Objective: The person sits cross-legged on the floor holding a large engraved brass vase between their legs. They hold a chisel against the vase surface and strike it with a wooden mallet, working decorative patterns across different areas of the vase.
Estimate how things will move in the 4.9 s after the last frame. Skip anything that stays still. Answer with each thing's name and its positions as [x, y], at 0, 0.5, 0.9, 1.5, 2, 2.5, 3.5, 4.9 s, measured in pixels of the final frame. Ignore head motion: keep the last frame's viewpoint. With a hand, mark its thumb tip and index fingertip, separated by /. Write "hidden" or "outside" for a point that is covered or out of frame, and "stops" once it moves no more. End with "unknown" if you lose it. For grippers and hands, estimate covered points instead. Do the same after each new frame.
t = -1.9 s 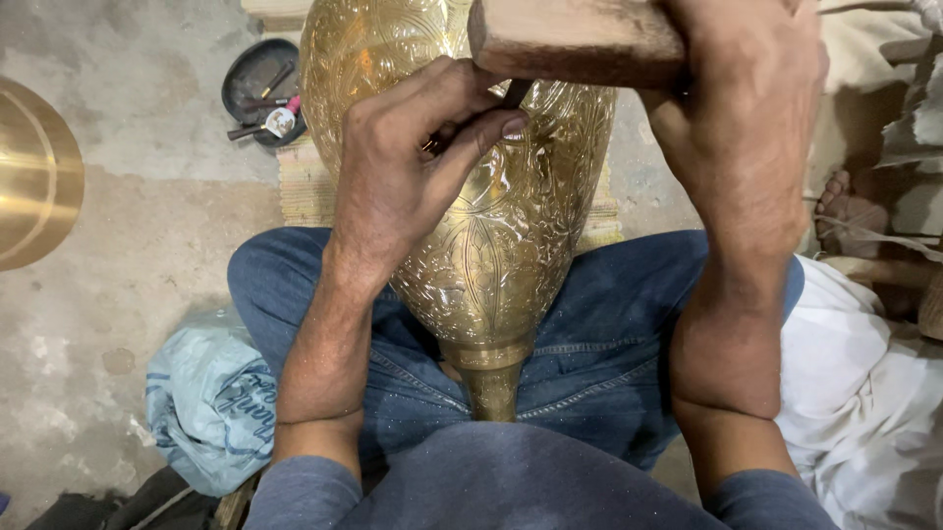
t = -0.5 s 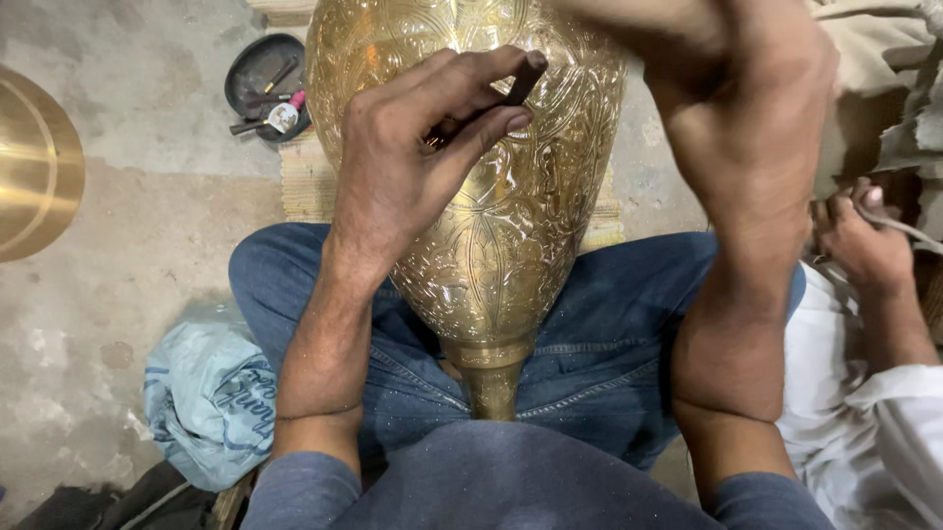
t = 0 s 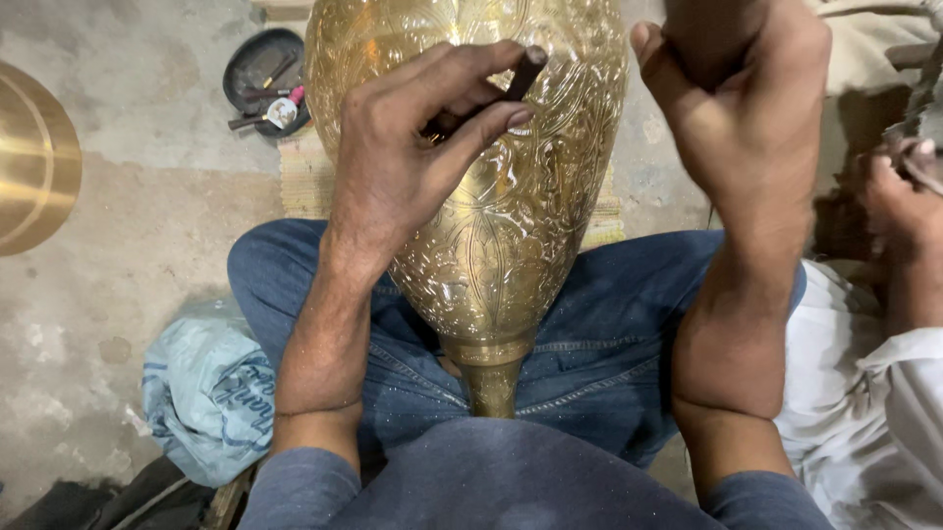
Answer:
dark metal chisel: [520, 79] [517, 80] [492, 71] [458, 38] [480, 55] [445, 39] [433, 55] [433, 57]
wooden block mallet: [710, 32] [705, 21] outside outside [562, 12] [584, 20] [510, 21] [511, 23]
left hand: [520, 114]/[513, 48] [516, 112]/[511, 49] [491, 107]/[489, 43] [461, 75]/[450, 13] [478, 85]/[459, 50] [446, 70]/[436, 17] [437, 79]/[428, 38] [436, 84]/[428, 38]
right hand: [652, 51]/[690, 34] [666, 70]/[693, 42] [613, 35]/[649, 9] [608, 10]/[624, 1] [621, 29]/outside [584, 47]/[598, 25] [561, 58]/[578, 42] [561, 64]/[574, 36]

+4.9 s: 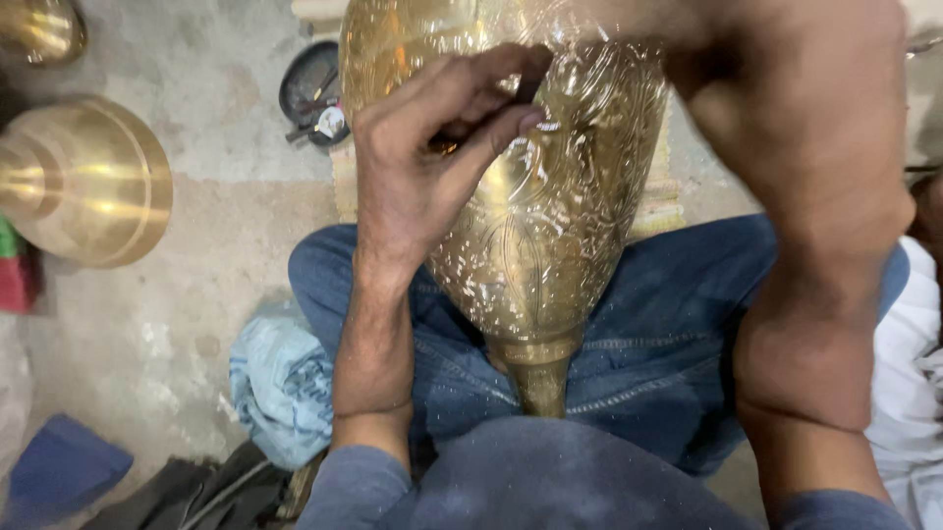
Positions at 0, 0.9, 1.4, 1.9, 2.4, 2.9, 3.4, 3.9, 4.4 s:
dark metal chisel: [529, 81] [524, 89] [524, 94] [505, 106] [501, 98] [499, 90] [504, 93] [506, 93] [510, 98]
wooden block mallet: [634, 18] [738, 32] [719, 40] [573, 13] [592, 3] outside outside outside [575, 7]
left hand: [532, 115]/[523, 58] [524, 124]/[511, 65] [523, 131]/[507, 75] [514, 141]/[493, 104] [510, 134]/[485, 93] [506, 124]/[485, 70] [511, 133]/[487, 83] [514, 131]/[491, 83] [520, 134]/[499, 96]
right hand: [709, 65]/[737, 25] [707, 80]/[723, 35] [705, 83]/[714, 39] [666, 11]/outside [659, 0]/outside [662, 4]/outside [687, 25]/outside [664, 9]/outside [646, 22]/outside

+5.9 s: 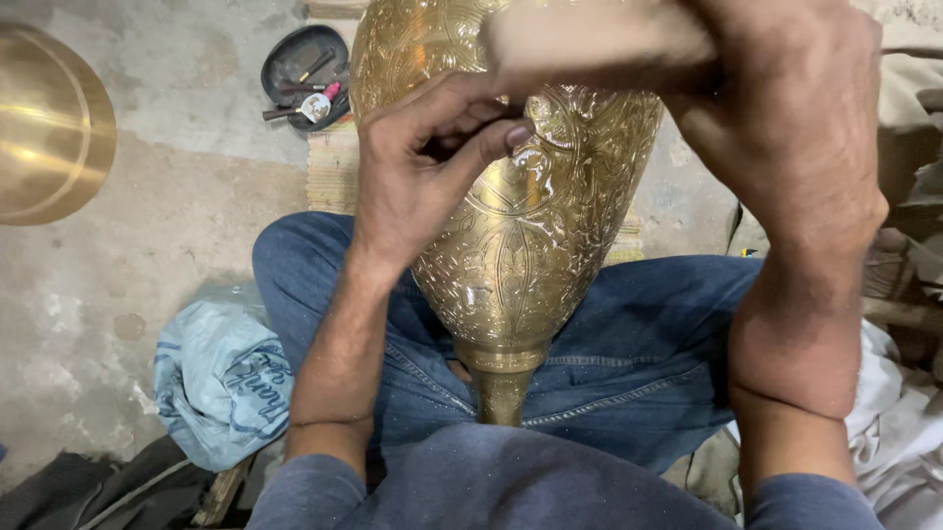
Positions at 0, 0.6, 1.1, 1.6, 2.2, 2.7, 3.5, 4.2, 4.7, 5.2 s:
dark metal chisel: [514, 107] [533, 109] stops
wooden block mallet: [611, 44] [706, 27] [714, 31] [694, 39] [629, 43] [708, 45] [603, 49] [611, 66] stops
left hand: [517, 133]/[509, 95] [531, 149]/[529, 91] [534, 142]/[533, 81] [531, 144]/[527, 87] [533, 142]/[531, 86] [532, 140]/[527, 86] [532, 135]/[526, 89] [534, 144]/[523, 109] stops
right hand: [689, 74]/[702, 32] [661, 63]/[682, 36] [679, 68]/[683, 52] [662, 68]/[674, 38] [678, 68]/[685, 40] [676, 66]/[704, 47] [674, 77]/[702, 63] [673, 64]/[710, 60] [685, 76]/[705, 50] [717, 81]/[702, 47]

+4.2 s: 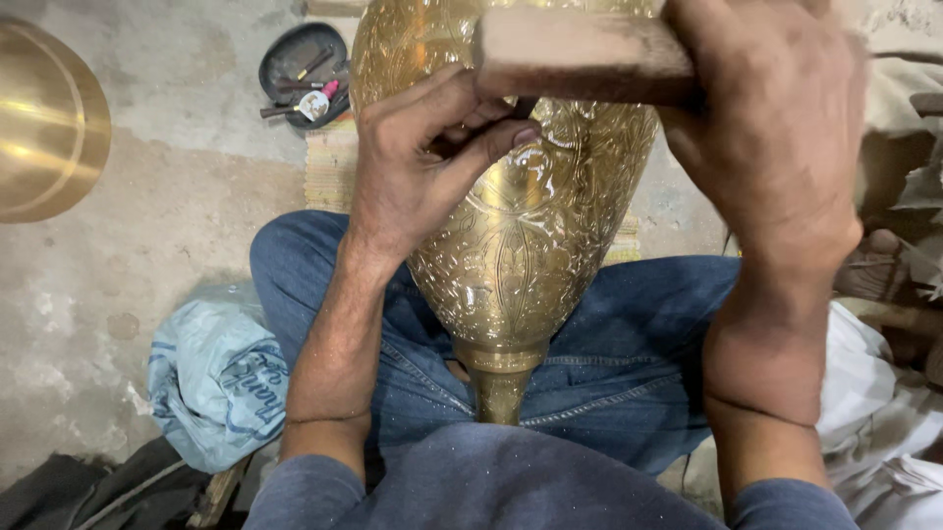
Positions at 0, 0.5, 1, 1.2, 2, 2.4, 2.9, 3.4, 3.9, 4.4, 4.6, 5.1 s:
wooden block mallet: [601, 59] [605, 52] [607, 55] [589, 56] [624, 58] [743, 38] [741, 49] [680, 39] [609, 61] [615, 55] stops
left hand: [524, 139]/[514, 103] [525, 135]/[512, 103] [526, 137]/[513, 111] [526, 135]/[513, 102] [533, 136]/[515, 106] [522, 132]/[520, 80] [526, 131]/[521, 75] [527, 133]/[522, 82] [518, 137]/[508, 117] [522, 132]/[519, 98] stops
right hand: [663, 58]/[700, 53] [676, 70]/[694, 44] [708, 75]/[692, 40] [693, 69]/[683, 32] [696, 79]/[710, 37] [692, 56]/[706, 38] [682, 62]/[708, 39] [689, 79]/[709, 46] [693, 82]/[707, 37] [704, 77]/[702, 36] [699, 68]/[709, 48] [701, 83]/[714, 35]

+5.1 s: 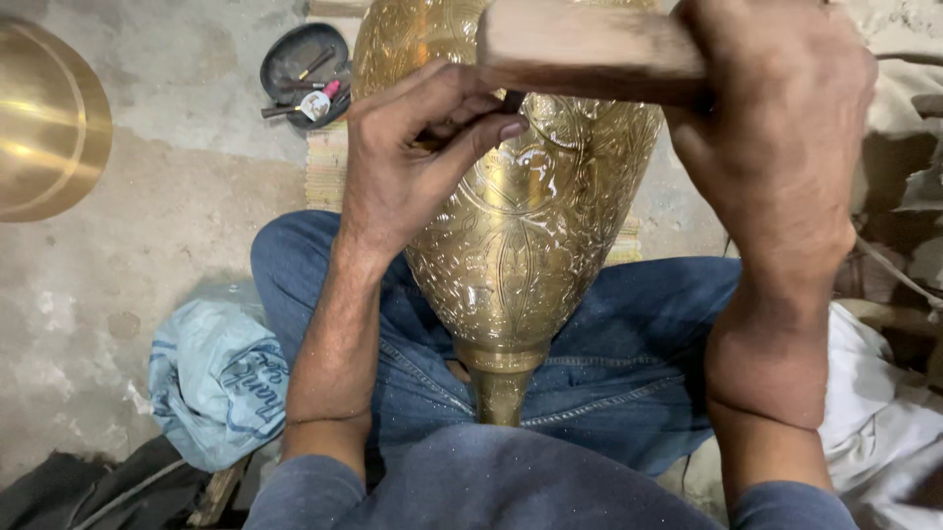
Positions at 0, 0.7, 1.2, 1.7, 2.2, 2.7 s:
dark metal chisel: [511, 102] [513, 105] [517, 98] [515, 100] [510, 110] [503, 128]
wooden block mallet: [604, 52] [601, 51] [685, 41] [697, 45] [601, 52] [611, 73]
left hand: [512, 128]/[505, 90] [511, 131]/[507, 87] [509, 129]/[504, 84] [511, 132]/[504, 83] [506, 143]/[499, 97] [503, 143]/[502, 110]
right hand: [686, 77]/[696, 28] [688, 75]/[700, 27] [665, 79]/[696, 43] [694, 88]/[684, 51] [680, 60]/[697, 15] [701, 74]/[716, 46]

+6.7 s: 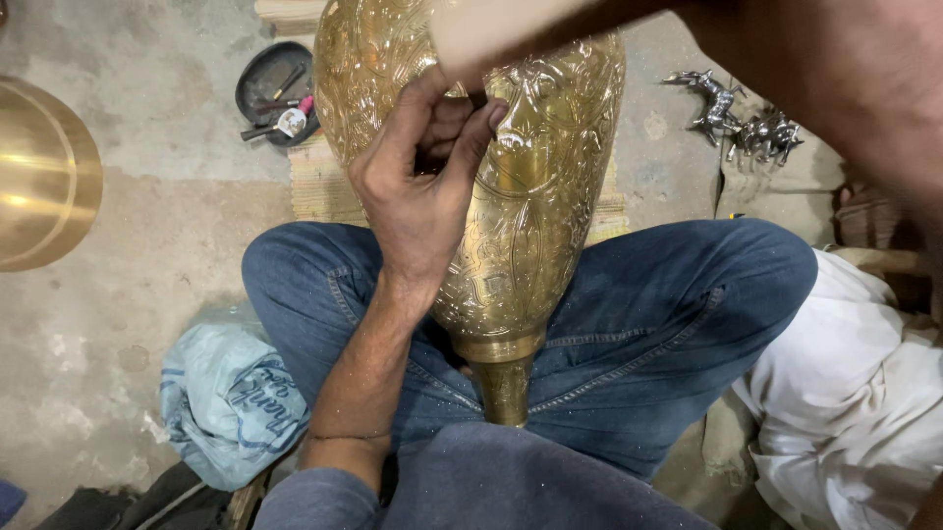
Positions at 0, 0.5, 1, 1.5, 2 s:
wooden block mallet: [567, 21] [564, 12] [590, 27] [584, 28] [577, 29]
right hand: [660, 19]/[689, 7] [663, 21]/[694, 16] [679, 8]/[705, 13] [679, 14]/[704, 25] [696, 18]/[717, 24]

